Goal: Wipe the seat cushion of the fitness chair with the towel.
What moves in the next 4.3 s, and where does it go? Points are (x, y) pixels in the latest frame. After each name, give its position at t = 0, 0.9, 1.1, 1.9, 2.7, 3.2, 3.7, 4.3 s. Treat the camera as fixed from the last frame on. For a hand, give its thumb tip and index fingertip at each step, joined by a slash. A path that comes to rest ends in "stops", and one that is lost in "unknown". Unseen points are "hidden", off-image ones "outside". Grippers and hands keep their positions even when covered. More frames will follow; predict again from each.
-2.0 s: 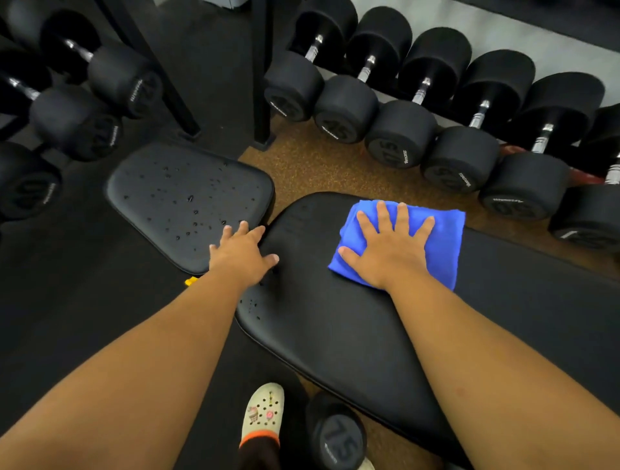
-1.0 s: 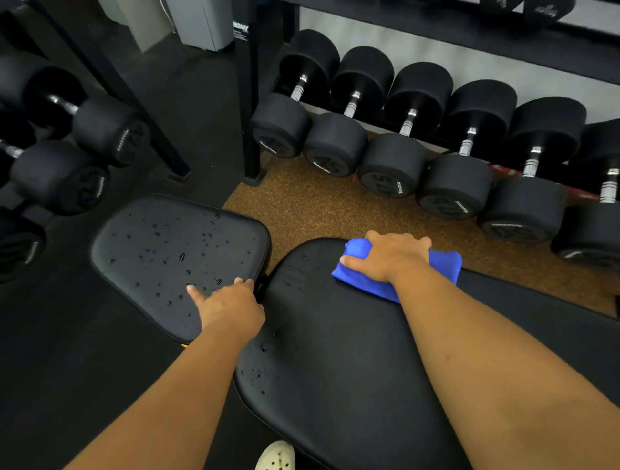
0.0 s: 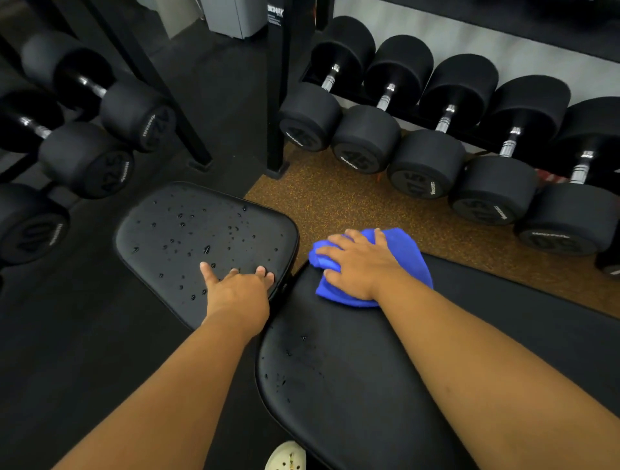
blue microfiber towel: (373, 266) (349, 328) (401, 323) (382, 268) (326, 326) (310, 353) (308, 365) (301, 362)
left hand: (246, 295)/(267, 261) (240, 306)/(270, 268) (234, 309)/(270, 268) (236, 311)/(270, 268) (244, 309)/(269, 268) stops
right hand: (326, 266)/(318, 246) (299, 342)/(285, 311) (347, 326)/(331, 295) (333, 264)/(333, 237) (272, 338)/(264, 310) (264, 377)/(255, 338) (260, 398)/(247, 362) (255, 394)/(243, 370)

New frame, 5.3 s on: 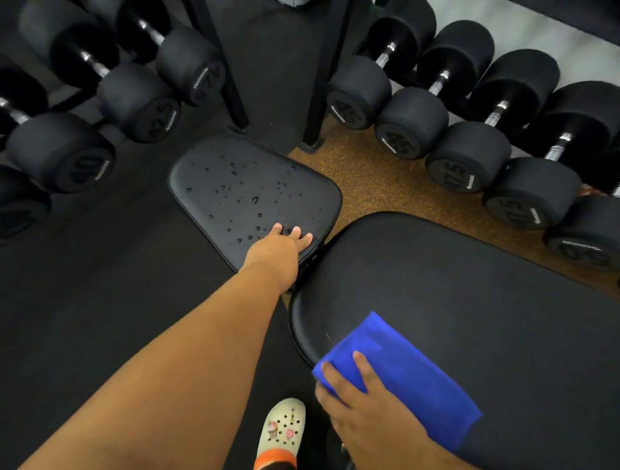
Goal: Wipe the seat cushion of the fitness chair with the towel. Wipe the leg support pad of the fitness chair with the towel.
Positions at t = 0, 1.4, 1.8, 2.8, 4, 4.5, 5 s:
blue microfiber towel: (399, 384) (366, 358) (354, 296) (390, 256) (309, 196) (277, 258) (299, 219)
left hand: (273, 263)/(310, 227) (281, 263)/(300, 230) (244, 242)/(258, 213) (261, 236)/(250, 216) (231, 233)/(242, 205) (224, 224)/(232, 200) (202, 219)/(201, 194)
right hand: (335, 432)/(315, 393) (322, 412)/(291, 374) (307, 313)/(292, 290) (351, 234)/(353, 215) (270, 210)/(289, 175) (234, 284)/(227, 261) (265, 232)/(267, 204)

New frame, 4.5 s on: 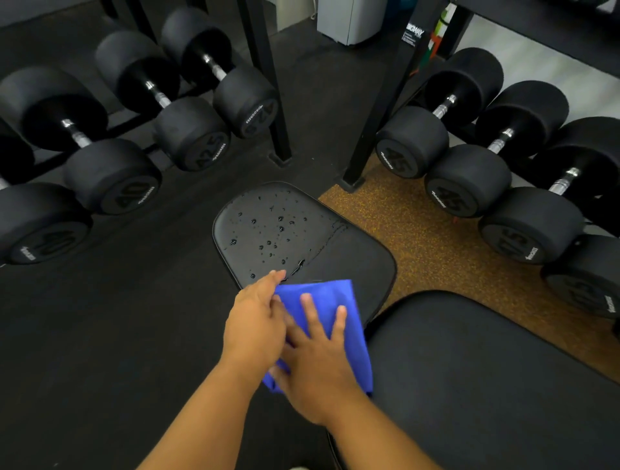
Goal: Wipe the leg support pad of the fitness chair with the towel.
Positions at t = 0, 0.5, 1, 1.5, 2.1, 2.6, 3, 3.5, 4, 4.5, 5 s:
blue microfiber towel: (320, 334) (350, 294) (286, 284) (279, 300) (259, 253) (327, 285) (300, 237) (333, 248) (282, 216) (291, 215) (298, 256)
left hand: (269, 295)/(280, 266) (249, 290)/(250, 260) (261, 284)/(267, 256) (280, 295)/(278, 264) (291, 246)/(259, 223) (381, 290)/(361, 260) (345, 233)/(327, 204) (383, 255)/(367, 221) (326, 210)/(308, 186) (336, 214)/(321, 191) (346, 259)/(330, 231)
right hand: (271, 362)/(265, 330) (312, 306)/(315, 269) (259, 312)/(243, 268) (293, 288)/(277, 263) (387, 288)/(393, 251) (400, 279)/(412, 245) (399, 295)/(401, 256) (405, 283)/(405, 256) (397, 276)/(395, 254) (393, 277)/(392, 254) (388, 279)/(388, 254)

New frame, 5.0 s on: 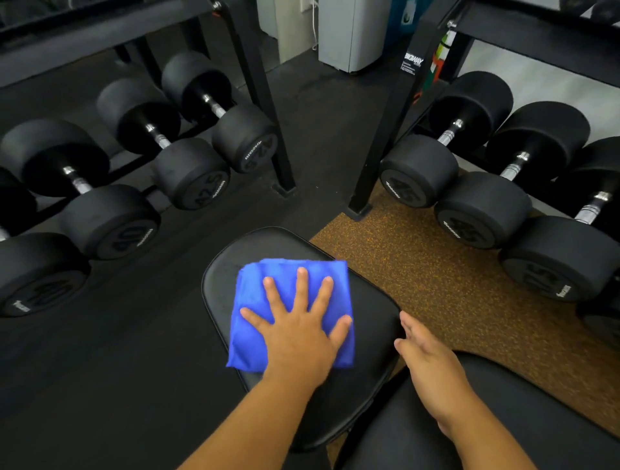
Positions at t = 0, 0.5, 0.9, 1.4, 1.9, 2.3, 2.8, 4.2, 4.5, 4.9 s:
blue microfiber towel: (293, 314) (264, 269) (244, 290) (249, 307) (249, 255) (229, 284) (258, 253) (232, 315) (255, 357) (287, 396)
left hand: (347, 317)/(329, 283) (311, 265)/(292, 233) (291, 280)/(270, 247) (298, 297)/(272, 262) (264, 239)/(240, 227) (225, 259)/(202, 277) (275, 240)/(252, 225) (222, 279)/(205, 306) (249, 327)/(229, 352) (325, 381)/(278, 370)
right hand: (395, 343)/(395, 310) (395, 338)/(395, 309) (388, 338)/(394, 308) (358, 300)/(375, 273) (364, 287)/(370, 274) (362, 289)/(368, 274) (358, 289)/(367, 271) (365, 294)/(367, 274) stops

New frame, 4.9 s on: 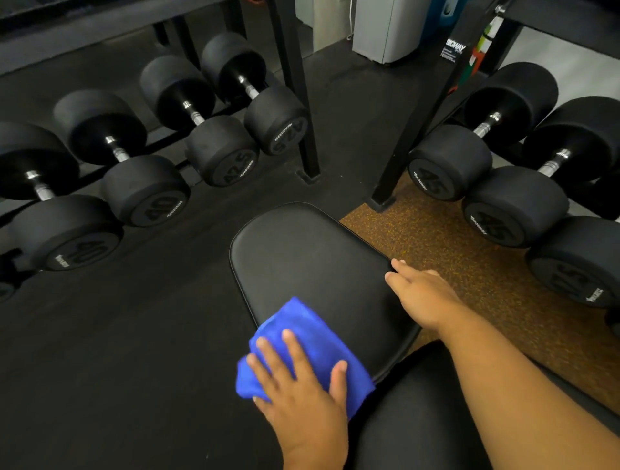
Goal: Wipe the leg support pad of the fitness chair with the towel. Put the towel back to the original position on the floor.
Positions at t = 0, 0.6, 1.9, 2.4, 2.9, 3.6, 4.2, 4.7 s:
blue microfiber towel: (305, 360) (295, 231) (306, 389) (305, 406) (277, 361) (310, 362) (358, 338) (553, 359)
left hand: (344, 349)/(297, 338) (335, 230)/(317, 199) (300, 358)/(286, 382) (301, 382)/(283, 394) (284, 362)/(271, 380) (362, 383)/(353, 331) (292, 295)/(368, 301) (491, 391)/(513, 254)
right hand: (390, 269)/(391, 253) (394, 270)/(391, 253) (388, 283)/(392, 261) (388, 288)/(390, 265) (391, 351)/(387, 310) (381, 369)/(375, 332) (378, 351)/(367, 337) outside/(614, 315)

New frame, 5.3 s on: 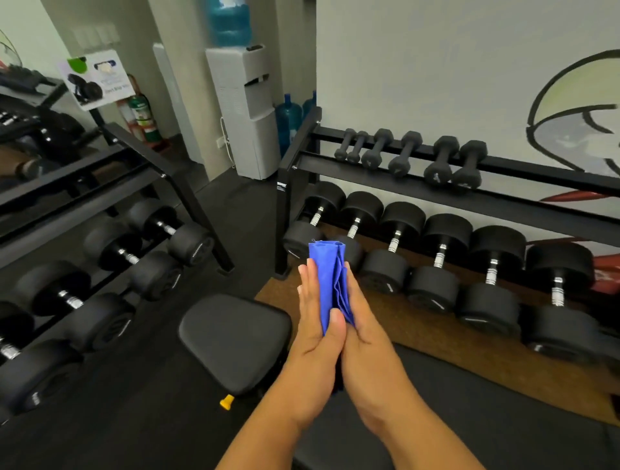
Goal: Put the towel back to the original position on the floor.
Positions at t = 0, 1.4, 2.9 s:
blue microfiber towel: (330, 284) outside outside
left hand: (346, 303)/(317, 258) outside outside
right hand: (331, 309)/(337, 260) outside outside

